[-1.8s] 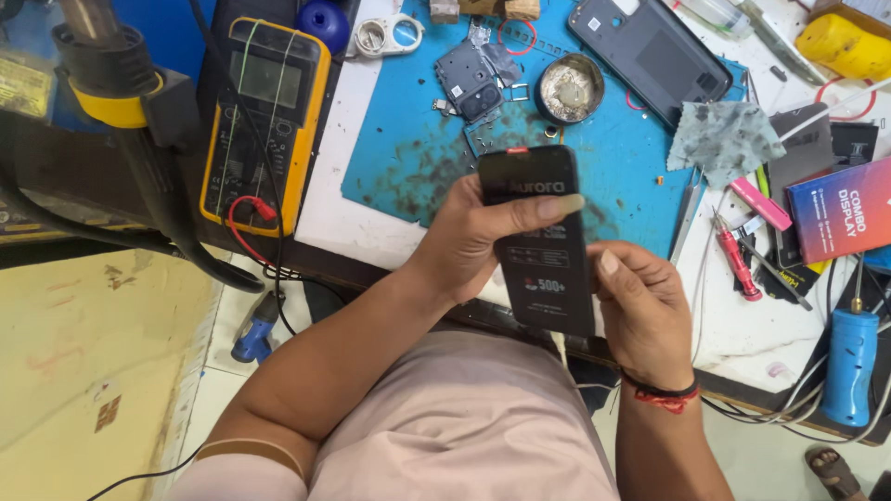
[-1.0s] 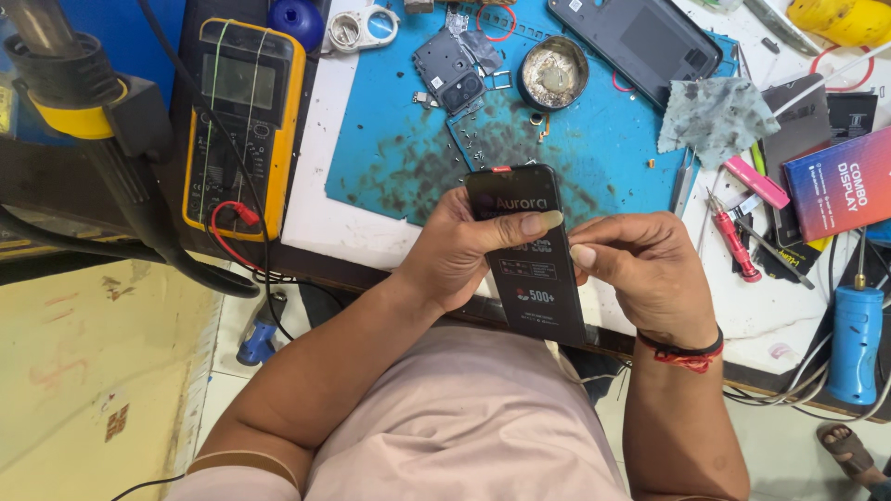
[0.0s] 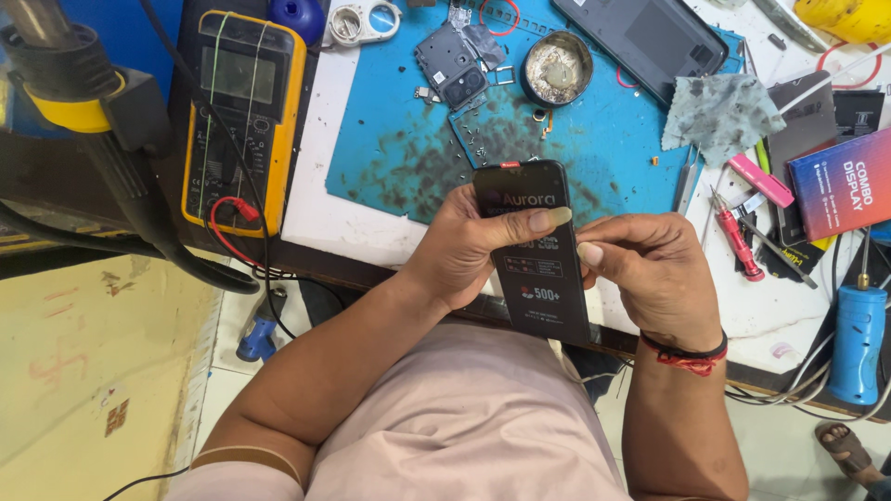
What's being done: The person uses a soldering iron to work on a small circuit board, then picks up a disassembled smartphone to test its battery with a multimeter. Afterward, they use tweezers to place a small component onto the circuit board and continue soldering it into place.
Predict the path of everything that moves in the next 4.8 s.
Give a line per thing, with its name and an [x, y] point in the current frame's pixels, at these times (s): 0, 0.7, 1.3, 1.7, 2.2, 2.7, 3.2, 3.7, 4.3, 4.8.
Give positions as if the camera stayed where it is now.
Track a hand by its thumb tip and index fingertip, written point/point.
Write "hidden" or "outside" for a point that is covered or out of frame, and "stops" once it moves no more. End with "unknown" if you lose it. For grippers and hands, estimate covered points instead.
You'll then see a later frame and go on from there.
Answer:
disassembled black smartphone: [533, 250] [533, 248] [538, 233] [596, 222] [640, 198] [540, 218] [531, 224] stops
white charging cable: hidden hidden [588, 335] [636, 333] [662, 318] [678, 270] [662, 319] stops
left hand: [545, 217]/[549, 205] [546, 215]/[552, 200] [549, 209]/[555, 187] [537, 208]/[545, 177] [542, 194]/[512, 55] [419, 188]/[404, 159] [231, 209]/[202, 174] [230, 182]/[213, 148] [222, 175]/[235, 143] [218, 180]/[230, 163]
right hand: [591, 249]/[578, 241] [592, 247]/[580, 237] [572, 269]/[569, 245] [629, 263]/[635, 240] [665, 245]/[686, 230] [557, 257]/[552, 232] [539, 269]/[552, 245] [539, 266]/[550, 251] [543, 265]/[552, 250] [546, 263]/[553, 250]

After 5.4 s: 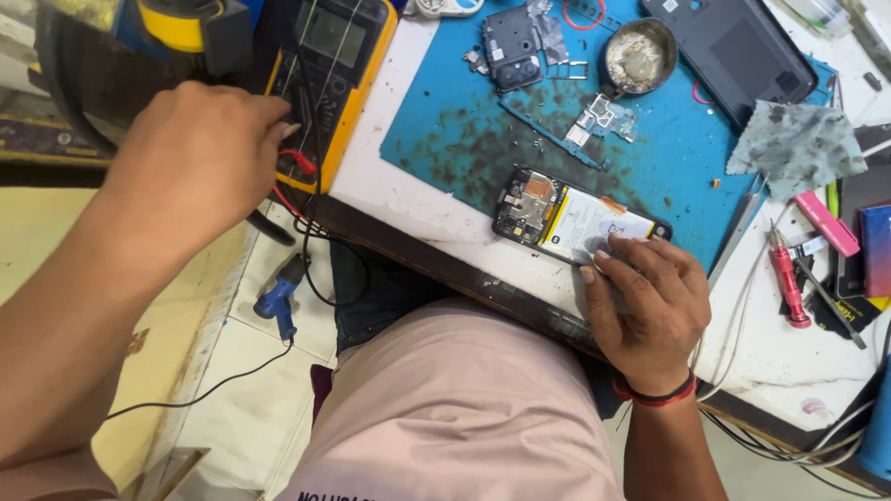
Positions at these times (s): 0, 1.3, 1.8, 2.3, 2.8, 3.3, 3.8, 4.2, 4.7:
red multimeter probe with lead: hidden [291, 227] [268, 267] [308, 347] [462, 268] [531, 270] [426, 354] [450, 282] [444, 199]
black multimeter probe with lead: hidden [306, 234] [291, 270] [318, 359] [451, 302] [504, 259] [426, 305] [446, 269] [458, 211]
black multimeter dial: [301, 109] [297, 130] stops
left hand: [276, 126]/[281, 109] [302, 234]/[288, 226] [275, 273]/[287, 277] [286, 297]/[314, 309] [183, 133]/[249, 111] [476, 340]/[453, 327] [512, 337]/[522, 281] [506, 288]/[512, 269] [502, 208]/[489, 186]
right hand: [591, 268]/[603, 257] [592, 261]/[601, 252] [596, 266]/[607, 257] [531, 328]/[541, 300] [497, 311]/[462, 291] [569, 246]/[531, 209] [469, 350]/[441, 306] [537, 316]/[559, 260] [718, 234]/[731, 225]

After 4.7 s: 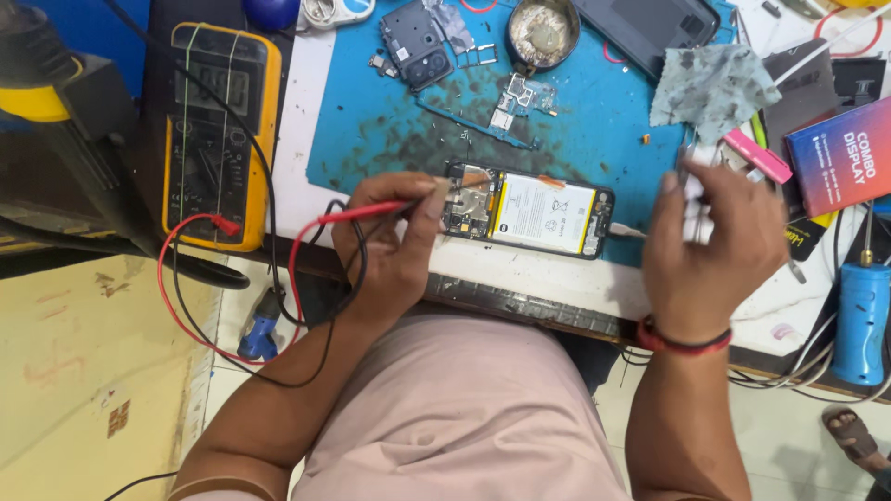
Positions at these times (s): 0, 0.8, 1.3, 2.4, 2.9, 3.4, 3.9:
red multimeter probe with lead: [379, 210] [487, 285] [527, 342] [586, 284] [587, 302] [552, 237] [549, 236]
black multimeter probe with lead: [397, 220] [523, 243] [495, 256] [432, 281] [439, 305] [454, 310] [459, 308]
left hand: [440, 207]/[422, 189] [495, 282]/[503, 228] [483, 244]/[501, 230] [455, 206]/[466, 184] [441, 243]/[476, 199] [452, 245]/[466, 211] [450, 245]/[463, 212]
right hand: [662, 192]/[671, 181] [502, 287]/[507, 248] [499, 299]/[500, 292] [616, 254]/[619, 250] [571, 248]/[589, 261] [519, 211]/[528, 189] [513, 218]/[519, 206]

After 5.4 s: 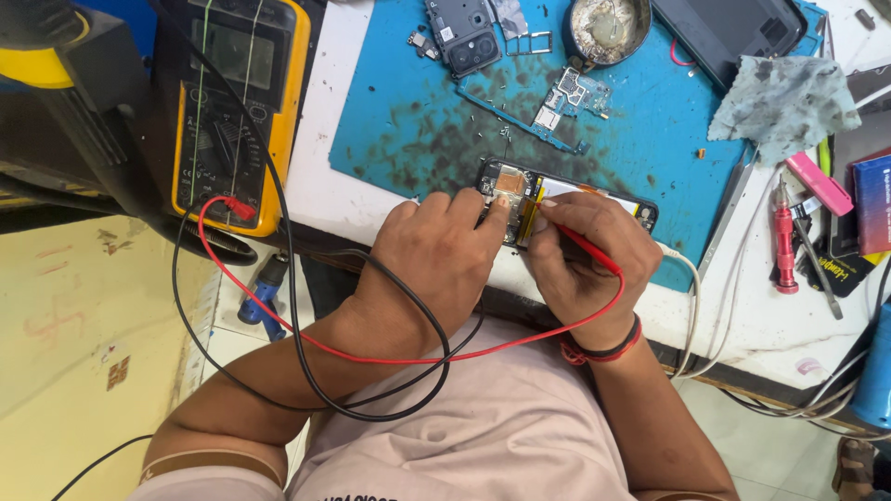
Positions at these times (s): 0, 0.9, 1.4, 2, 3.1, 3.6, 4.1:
red multimeter probe with lead: [582, 242] [382, 264] [208, 158] [214, 151] [537, 235] [543, 231] [542, 230]
black multimeter dial: [230, 143] [230, 143] [214, 121] [209, 122] [209, 147] stops
left hand: [477, 244]/[491, 212] [487, 238]/[485, 224] [484, 248]/[508, 207] [490, 250]/[509, 223] [473, 242]/[492, 202] stops
right hand: [544, 218]/[551, 207] [454, 193]/[429, 161] [239, 131]/[185, 132] [243, 140]/[201, 127] [551, 200]/[560, 185] [550, 202]/[554, 199] [546, 201]/[553, 198]

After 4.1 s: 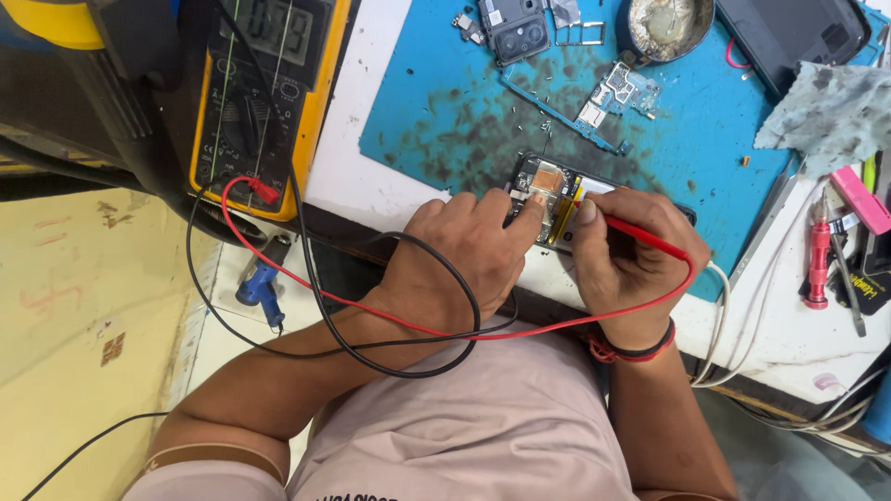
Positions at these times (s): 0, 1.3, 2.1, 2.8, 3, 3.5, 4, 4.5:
red multimeter probe with lead: [640, 234] [637, 232] [648, 232] [679, 425] [638, 371] stops
black multimeter probe with lead: [514, 301] [516, 301] [516, 299] [516, 310] [511, 320] [513, 298] [292, 384] [291, 353]
metal tweezers: [766, 220] [766, 220] [766, 220] [766, 220] [766, 220] [766, 220] [766, 220] [773, 237]
left hand: [514, 247]/[530, 205] [511, 245]/[528, 205] [512, 246]/[530, 204] [512, 258]/[534, 211] [535, 266]/[534, 213] [527, 308]/[531, 237] [297, 367]/[322, 364] [276, 337]/[277, 337]
right hand: [588, 203]/[597, 201] [589, 203]/[598, 201] [590, 203]/[601, 202] [721, 329]/[743, 324] [753, 338]/[775, 335] [789, 337]/[813, 337] [777, 295]/[803, 290] [810, 245]/[807, 232]

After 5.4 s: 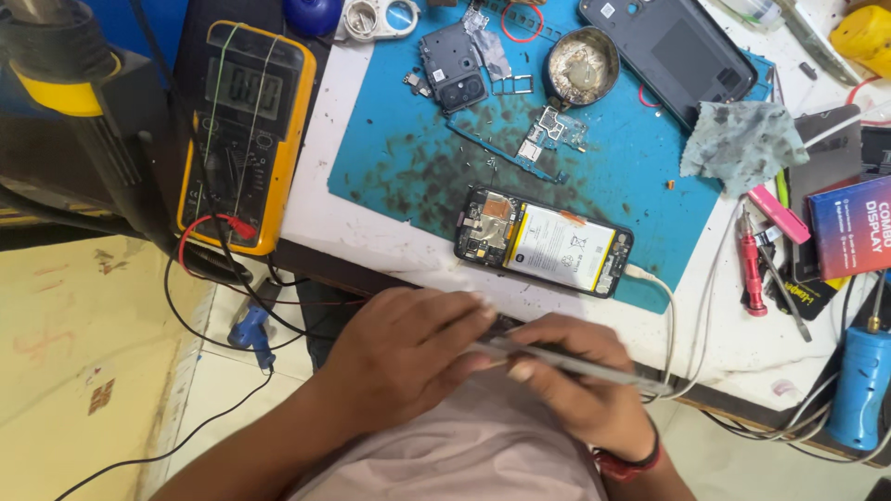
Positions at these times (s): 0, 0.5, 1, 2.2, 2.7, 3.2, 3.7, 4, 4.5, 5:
disassembled black smartphone: [543, 242] [543, 242] [550, 238] hidden [857, 228] stops
metal tweezers: [578, 365] [726, 339] [619, 256] hidden [720, 322] [668, 244] [674, 138] [649, 96] [638, 96] [659, 95]
small blue circuit board: [543, 136] [543, 136] [543, 136] [543, 136] [560, 97] [571, 227] [556, 210] stops
white charging cable: [661, 285] [661, 285] hidden hidden [833, 317] stops
left hand: [473, 364]/[475, 321] [484, 283]/[478, 210] [501, 282]/[484, 184] [516, 171]/[514, 148] [538, 115]/[550, 93] [591, 307]/[599, 271] [553, 143]/[544, 80] [554, 146]/[550, 87] stops
right hand: [538, 358]/[535, 335] [700, 306]/[699, 282] [552, 280]/[594, 211] unknown

